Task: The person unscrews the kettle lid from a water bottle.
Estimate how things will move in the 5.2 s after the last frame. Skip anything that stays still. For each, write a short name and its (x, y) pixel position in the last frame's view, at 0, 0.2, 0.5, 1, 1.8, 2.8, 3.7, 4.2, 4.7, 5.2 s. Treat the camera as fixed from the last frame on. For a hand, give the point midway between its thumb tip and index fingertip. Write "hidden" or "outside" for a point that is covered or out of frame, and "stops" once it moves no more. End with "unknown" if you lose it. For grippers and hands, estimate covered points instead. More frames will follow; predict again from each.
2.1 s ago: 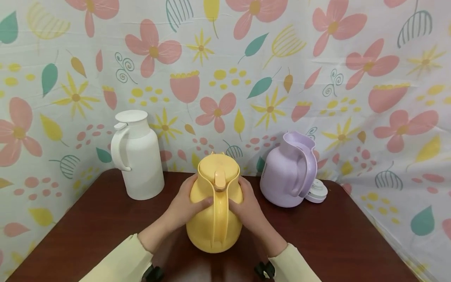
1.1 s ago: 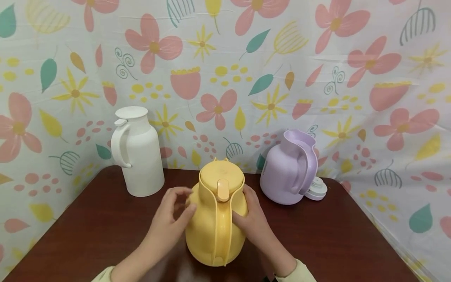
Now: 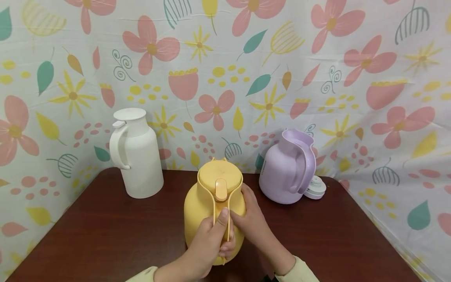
right hand: (235, 193) (235, 194) (237, 193) (242, 173) (228, 175) (232, 173) (234, 172) (232, 171) stops

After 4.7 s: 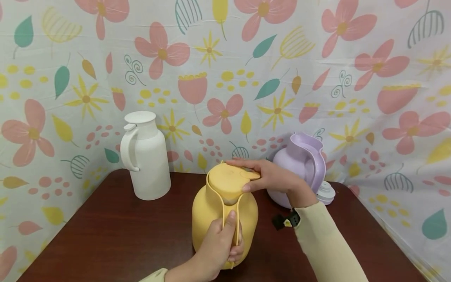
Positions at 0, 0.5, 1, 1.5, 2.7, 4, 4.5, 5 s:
right hand: (240, 175) (240, 174) (244, 155) (253, 187) (240, 176) (242, 175) (238, 175) (236, 174)

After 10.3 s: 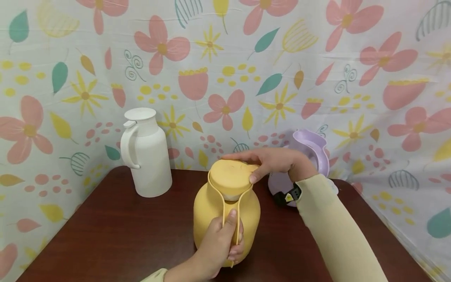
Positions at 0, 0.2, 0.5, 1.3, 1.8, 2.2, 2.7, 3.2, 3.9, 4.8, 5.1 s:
right hand: (241, 170) (239, 169) (240, 168) (254, 182) (244, 172) (241, 172) (240, 171) (241, 168) (247, 173) (238, 172) (238, 172)

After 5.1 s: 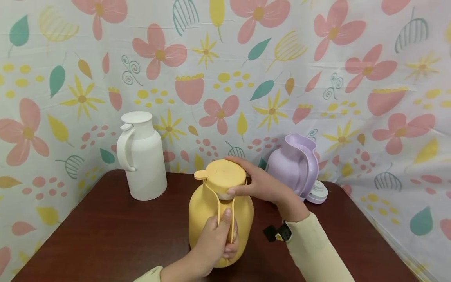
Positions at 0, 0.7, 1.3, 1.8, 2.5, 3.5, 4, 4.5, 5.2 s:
right hand: (233, 173) (234, 171) (238, 164) (237, 171) (237, 172) (235, 171) (236, 170) (241, 165) (239, 176)

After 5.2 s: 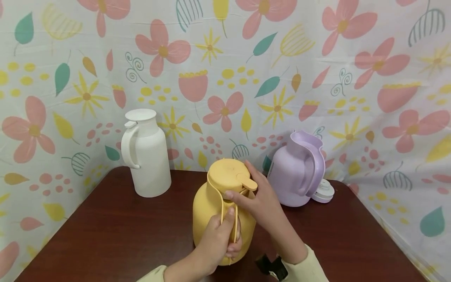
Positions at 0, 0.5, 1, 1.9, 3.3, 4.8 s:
yellow kettle lid: (229, 175) (229, 175) (230, 174) (233, 167) (289, 188) (279, 231)
right hand: (243, 174) (242, 171) (242, 171) (245, 161) (304, 178) (288, 218)

